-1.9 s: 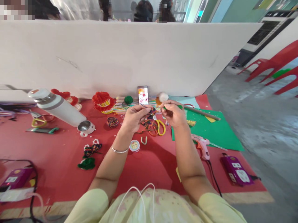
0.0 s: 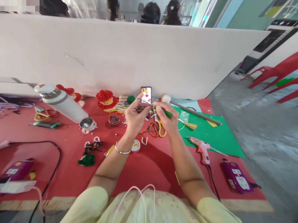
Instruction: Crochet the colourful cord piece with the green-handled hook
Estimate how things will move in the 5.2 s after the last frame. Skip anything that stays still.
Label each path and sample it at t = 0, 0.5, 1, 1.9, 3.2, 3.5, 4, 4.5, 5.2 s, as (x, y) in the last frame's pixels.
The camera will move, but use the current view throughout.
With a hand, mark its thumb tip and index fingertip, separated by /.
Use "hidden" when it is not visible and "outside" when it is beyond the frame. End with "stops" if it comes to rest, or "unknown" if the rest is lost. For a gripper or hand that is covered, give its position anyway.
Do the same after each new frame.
green-handled crochet hook: (165, 112) (157, 107) (166, 111) (164, 108) (165, 108) (167, 109) (171, 110) (174, 113) (167, 111)
colourful crocheted cord piece: (150, 113) (149, 113) (150, 113) (149, 114) (148, 115) (149, 118) (149, 121) (148, 122) (148, 115)
left hand: (151, 107)/(145, 95) (150, 105)/(142, 93) (151, 107)/(143, 92) (151, 106)/(145, 93) (152, 108)/(148, 93) (152, 110)/(151, 96) (151, 113)/(154, 100) (150, 117)/(157, 106) (153, 110)/(149, 97)
right hand: (157, 107)/(154, 103) (159, 102)/(155, 103) (157, 105)/(155, 105) (161, 102)/(158, 103) (162, 105)/(159, 104) (164, 108)/(160, 106) (167, 109)/(162, 108) (169, 114)/(164, 113) (159, 107)/(157, 105)

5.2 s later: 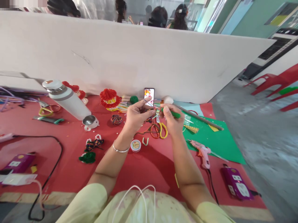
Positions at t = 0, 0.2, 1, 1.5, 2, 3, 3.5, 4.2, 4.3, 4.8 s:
green-handled crochet hook: (171, 113) (168, 119) (170, 113) (168, 113) (170, 110) (171, 114) (172, 118) (169, 121) (173, 120) (168, 117)
left hand: (157, 111)/(154, 98) (157, 112)/(153, 98) (154, 109)/(151, 96) (153, 110)/(151, 97) (154, 107)/(153, 100) (153, 116)/(155, 104) (151, 111)/(152, 103) (148, 113)/(149, 105) (148, 114)/(151, 107) (154, 110)/(155, 104)
right hand: (163, 108)/(161, 107) (157, 115)/(157, 111) (162, 105)/(159, 103) (160, 107)/(157, 104) (166, 104)/(162, 103) (168, 110)/(162, 113) (161, 112)/(156, 112) (159, 118)/(154, 116) (161, 116)/(156, 117) (158, 114)/(154, 110)

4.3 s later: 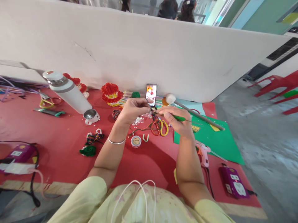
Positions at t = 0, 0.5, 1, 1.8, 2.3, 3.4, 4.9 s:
green-handled crochet hook: (176, 117) (171, 114) (168, 117) (178, 115) (180, 117) (181, 120) (175, 110)
colourful crocheted cord piece: (153, 113) (154, 114) (154, 112) (148, 115) (149, 117) (143, 120) (159, 111)
left hand: (151, 110)/(154, 103) (157, 107)/(158, 100) (157, 103)/(155, 97) (154, 108)/(155, 100) (153, 111)/(156, 103) (151, 115)/(159, 108) (159, 108)/(157, 93)
right hand: (165, 113)/(159, 114) (161, 110)/(157, 106) (160, 113)/(159, 106) (169, 115)/(163, 109) (168, 118)/(162, 114) (168, 122)/(163, 118) (167, 105)/(161, 104)

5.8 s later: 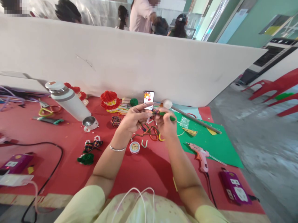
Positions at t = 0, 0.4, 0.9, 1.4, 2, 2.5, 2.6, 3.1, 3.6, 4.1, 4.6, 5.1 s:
green-handled crochet hook: (168, 116) (170, 119) (173, 122) (170, 123) (167, 121) (163, 127) (164, 125) (169, 119) (171, 122) (164, 130) (167, 122) (165, 123)
left hand: (153, 115)/(154, 104) (151, 119)/(154, 110) (151, 116)/(151, 108) (148, 115)/(149, 110) (153, 113)/(154, 105) (154, 111)/(151, 102) (155, 111)/(154, 105) (152, 111)/(150, 103) (150, 113)/(150, 105) (151, 110)/(150, 104) (152, 110)/(149, 100) (153, 110)/(150, 100)
right hand: (164, 113)/(156, 112) (166, 117)/(160, 119) (161, 118)/(155, 118) (160, 122)/(155, 119) (158, 118)/(154, 113) (154, 120)/(154, 112) (155, 121)/(155, 113) (162, 120)/(158, 113) (161, 122)/(157, 115) (152, 123)/(151, 115) (158, 118)/(155, 112) (155, 120)/(154, 112)

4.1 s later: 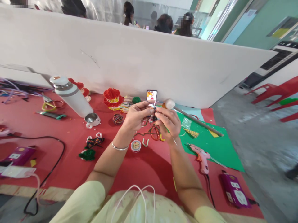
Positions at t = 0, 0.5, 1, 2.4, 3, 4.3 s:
green-handled crochet hook: (168, 130) (171, 122) (169, 123) (175, 122) (180, 123) (182, 123)
left hand: (155, 110)/(154, 103) (156, 109)/(153, 99) (158, 109)/(154, 99) (154, 111)/(154, 104) (152, 116)/(156, 109) (154, 113)/(155, 108)
right hand: (156, 122)/(155, 114) (162, 117)/(159, 111) (159, 119)/(158, 112) (162, 123)/(160, 115) (168, 122)/(163, 119) (171, 119)/(165, 118)

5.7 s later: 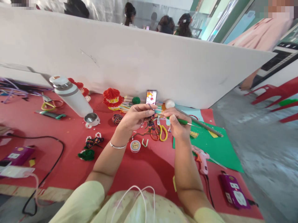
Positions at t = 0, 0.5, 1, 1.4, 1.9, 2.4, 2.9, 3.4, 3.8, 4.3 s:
green-handled crochet hook: (179, 121) (173, 119) (173, 119) (172, 117) (170, 123) (177, 121) (182, 122) (172, 121) (170, 124) (175, 117)
colourful crocheted cord piece: (152, 121) (156, 122) (157, 124) (156, 121) (157, 119) (153, 122) (152, 125) (158, 116) (157, 119) (154, 124)
left hand: (154, 112)/(155, 107) (158, 115)/(158, 106) (159, 116)/(160, 101) (159, 114)/(158, 99) (160, 112)/(160, 105) (154, 114)/(156, 105) (154, 118)/(158, 111) (160, 113)/(158, 101) (161, 115)/(159, 104) (157, 119)/(157, 113)
right hand: (170, 116)/(165, 116) (166, 114)/(161, 114) (167, 116)/(162, 114) (165, 113)/(161, 112) (161, 118)/(162, 112) (165, 119)/(165, 115) (171, 123)/(169, 119) (163, 116)/(165, 111) (161, 119)/(161, 114) (173, 114)/(168, 115)

